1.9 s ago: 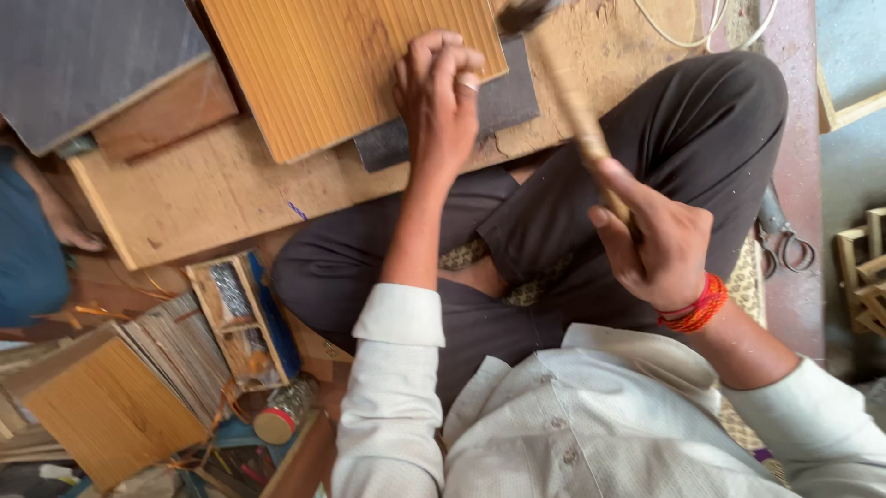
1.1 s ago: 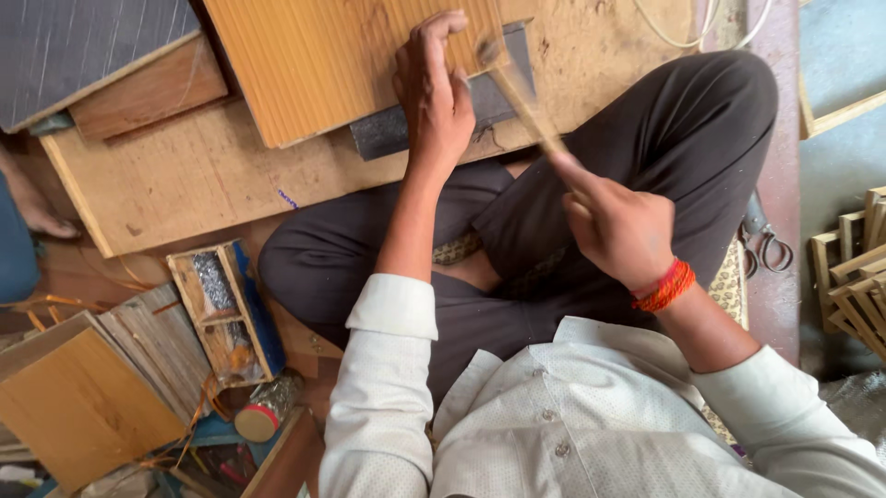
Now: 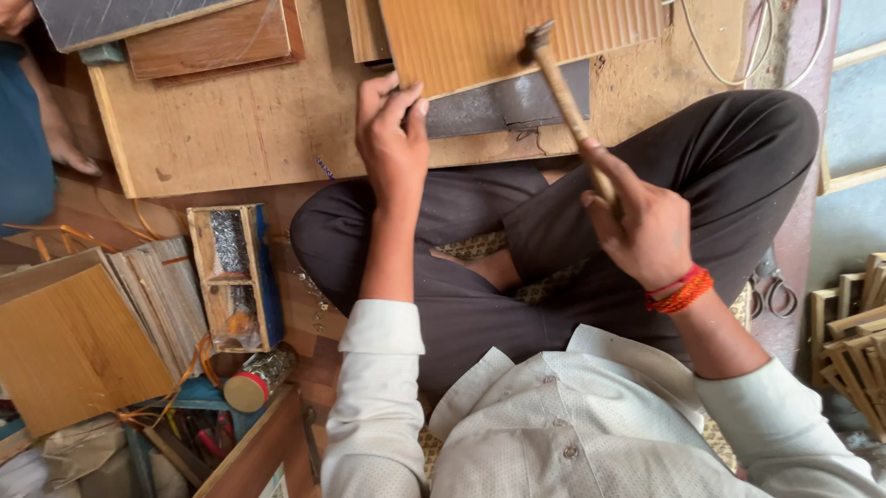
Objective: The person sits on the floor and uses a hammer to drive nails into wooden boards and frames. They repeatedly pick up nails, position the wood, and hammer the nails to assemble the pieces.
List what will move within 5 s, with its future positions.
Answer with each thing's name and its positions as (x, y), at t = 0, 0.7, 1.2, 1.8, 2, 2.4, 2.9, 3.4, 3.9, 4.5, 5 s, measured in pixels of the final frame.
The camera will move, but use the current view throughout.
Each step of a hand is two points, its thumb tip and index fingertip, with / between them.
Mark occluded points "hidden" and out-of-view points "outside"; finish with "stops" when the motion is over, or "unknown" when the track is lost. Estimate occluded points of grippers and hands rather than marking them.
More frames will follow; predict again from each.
wooden-handled hammer: (569, 111) (511, 120) (507, 124) (506, 125) (494, 119) (520, 109) (485, 122) (554, 123) (698, 109) (678, 113) (669, 106)
orange wood-grain panel on frame: (519, 21) (510, 1) (510, 1) (511, 16) (515, 21) (512, 26) (502, 23) stops
left hand: (421, 103)/(412, 88) (235, 193)/(231, 184) (230, 244)/(229, 240) (436, 83)/(427, 81) (439, 90)/(428, 85) (414, 82)/(414, 59) (416, 87)/(378, 43) (322, 134)/(306, 117) (243, 261)/(239, 249) (242, 261)/(236, 246) (220, 209)/(218, 204)
right hand: (587, 199)/(590, 143) (547, 199)/(537, 144) (544, 203)/(531, 149) (551, 207)/(534, 150) (548, 206)/(529, 155) (548, 200)/(537, 157) (546, 208)/(525, 168) (588, 214)/(589, 155) (673, 169)/(713, 116) (671, 195)/(697, 131) (656, 196)/(685, 133)

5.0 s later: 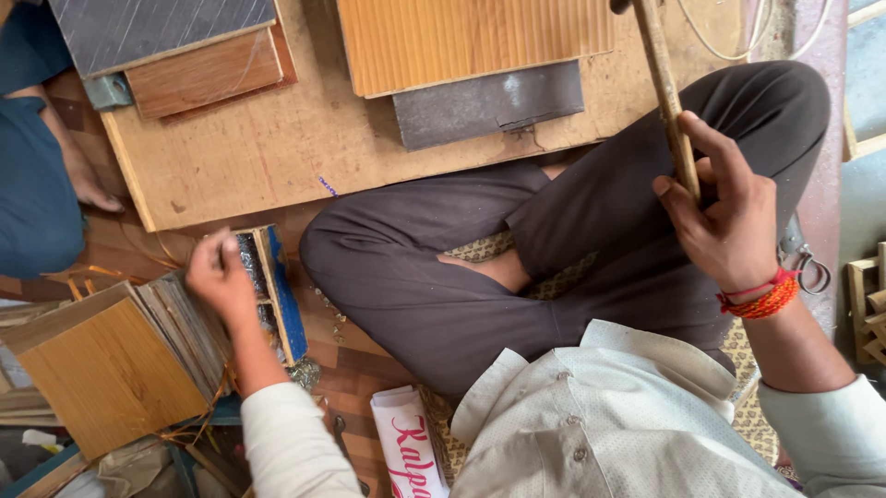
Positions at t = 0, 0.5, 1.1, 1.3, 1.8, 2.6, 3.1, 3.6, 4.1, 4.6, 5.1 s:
wooden-handled hammer: (666, 90) (562, 106) (545, 112) (616, 102) (592, 117) (562, 146) (602, 288) stops
orange wood-grain panel on frame: (478, 28) (473, 27) (474, 32) (474, 30) (477, 45) (476, 36) (461, 10) (455, 31) (405, 19) (421, 12) (392, 29)
left hand: (234, 233)/(232, 229) (486, 57)/(475, 63) (488, 66)/(473, 67) (477, 70)/(477, 63) (462, 80)/(444, 28) (460, 82)/(437, 26) (399, 116)/(391, 99) (360, 103)/(355, 90) (419, 143)/(415, 123) (258, 221)/(254, 215) (258, 278)/(257, 274)
right hand: (661, 183)/(685, 116) (600, 195)/(599, 143) (595, 193)/(592, 143) (616, 199)/(636, 159) (617, 199)/(611, 158) (605, 243)/(596, 187) (645, 239)/(638, 204) (601, 117)/(647, 38) (478, 180)/(464, 142) (546, 89)/(555, 46) (515, 104)/(509, 72)

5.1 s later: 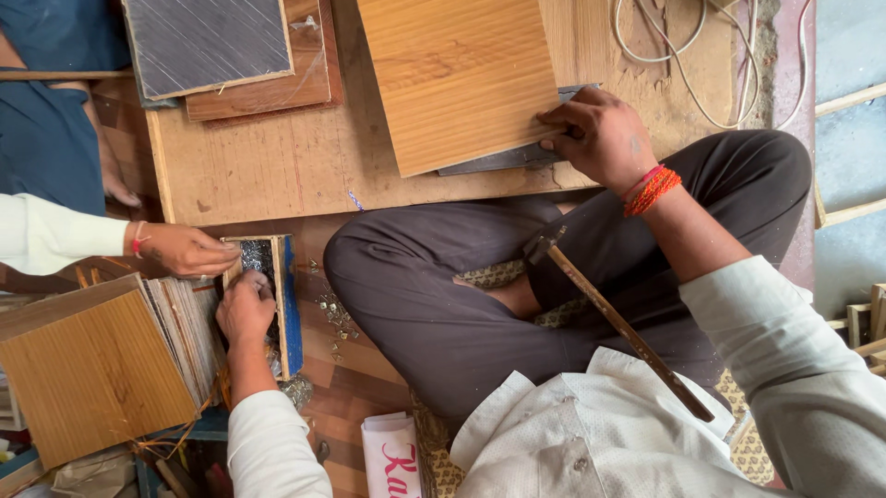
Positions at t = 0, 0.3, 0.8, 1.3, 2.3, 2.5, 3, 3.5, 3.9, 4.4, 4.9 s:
wooden-handled hammer: (615, 318) (615, 318) (615, 318) (613, 289) (642, 142) (601, 150) (624, 138) (593, 150) (605, 155) (613, 322) (613, 322)
orange wood-grain panel on frame: (460, 62) (457, 58) (455, 60) (457, 70) (454, 77) (454, 77) (459, 81) (461, 77) (460, 70) (482, 105) (477, 100)
left hand: (264, 288)/(263, 284) (249, 266)/(245, 266) (534, 94)/(531, 91) (546, 114)/(541, 108) (538, 108)/(540, 107) (525, 110)/(538, 97) (527, 105)/(542, 84) (525, 109)/(540, 80) (527, 109)/(539, 74) (309, 283)/(299, 272) (329, 308)/(315, 302)
right hand: (545, 143)/(543, 115) (546, 135)/(538, 109) (552, 137)/(542, 112) (620, 314)/(603, 244) (656, 232)/(674, 186) (650, 234)/(646, 183) (665, 225)/(663, 177) (630, 235)/(634, 199) (620, 241)/(624, 198) (659, 313)/(650, 292) (578, 101)/(581, 87)

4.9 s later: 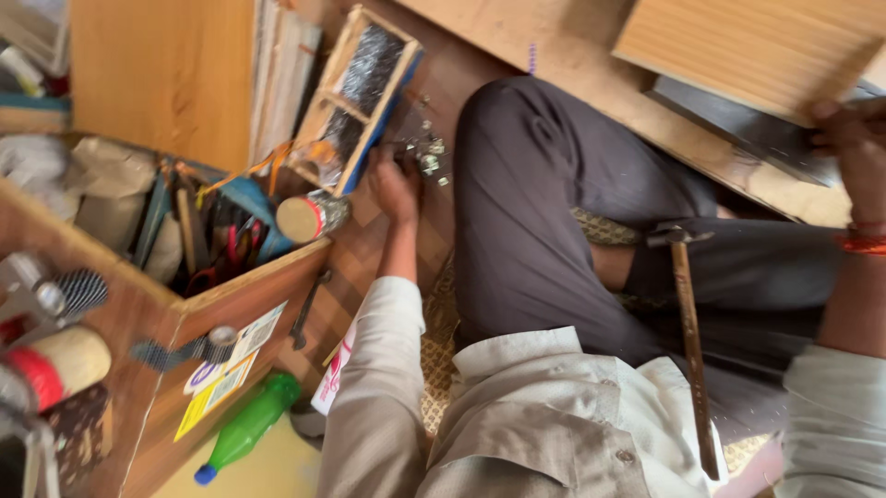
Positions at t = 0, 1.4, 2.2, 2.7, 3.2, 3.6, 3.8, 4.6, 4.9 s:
orange wood-grain panel on frame: (748, 35) outside outside outside outside outside outside outside outside
left hand: (405, 156)/(395, 142) (807, 106)/(812, 83) outside outside outside (375, 59)/(377, 53) (362, 99)/(366, 82) (362, 88)/(364, 81) (360, 84)/(357, 79)
right hand: (827, 113)/(839, 99) outside outside unknown

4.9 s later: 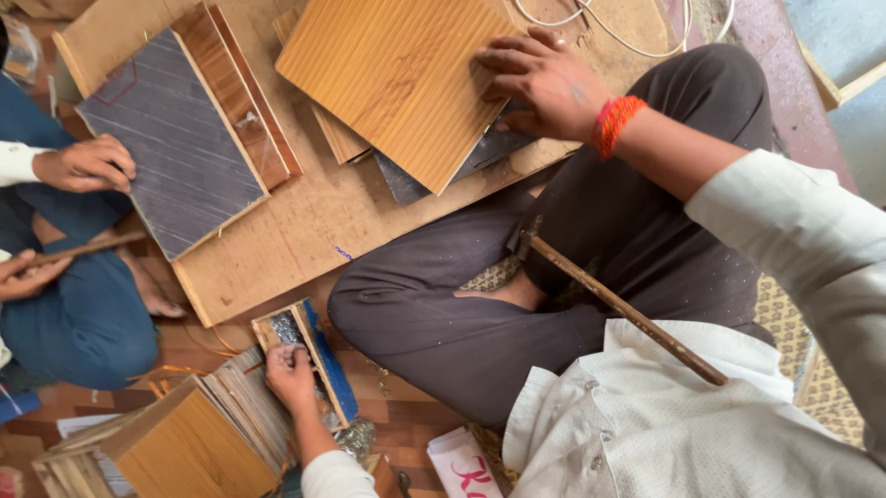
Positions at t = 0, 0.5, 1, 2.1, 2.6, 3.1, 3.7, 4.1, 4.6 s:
wooden-handled hammer: (612, 300) (587, 289) (588, 184) (579, 180) (564, 132) (557, 126) (542, 133) (556, 122) (572, 172)
orange wood-grain panel on frame: (404, 72) (412, 74) (412, 74) (412, 74) (406, 88) (404, 87) (410, 96) (411, 91) (406, 83)
left hand: (299, 343)/(294, 342) (318, 240)/(304, 230) (464, 112)/(465, 104) (467, 110)/(464, 108) (488, 118)/(479, 124) (488, 120)/(480, 118) (482, 130)/(446, 79) (484, 130)/(446, 80) (485, 133)/(468, 92)
right hand: (505, 131)/(487, 97) (603, 308)/(555, 263) (636, 204)/(578, 181) (629, 205)/(588, 174) (614, 184)/(596, 142) (613, 182)/(591, 141) (609, 186)/(585, 152) (608, 188)/(579, 146) (621, 234)/(600, 183)

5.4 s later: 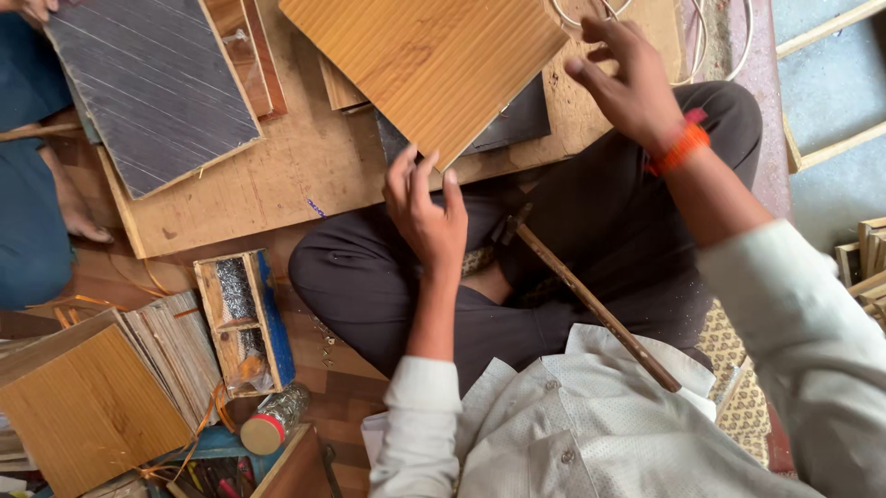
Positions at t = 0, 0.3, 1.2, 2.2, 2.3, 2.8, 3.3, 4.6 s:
wooden-handled hammer: (586, 296) (586, 296) (586, 296) (583, 260) (582, 210) (566, 143) (551, 139) (554, 143)
orange wood-grain panel on frame: (422, 48) (435, 39) (385, 61) (392, 88) (392, 88) (382, 80) (380, 74) (380, 67)
left hand: (453, 171)/(436, 151) (413, 173)/(393, 154) (252, 302)/(247, 288) (259, 216)/(246, 215) (330, 175)/(327, 171) (482, 104)/(474, 106) (484, 105)/(475, 109) (382, 134)/(362, 104)
right hand: (576, 69)/(585, 36) (563, 77)/(567, 78) (521, 102)/(517, 77) (613, 308)/(590, 238) (619, 289)/(611, 217) (611, 231)/(610, 186) (603, 231)/(600, 187) (603, 235)/(590, 182)

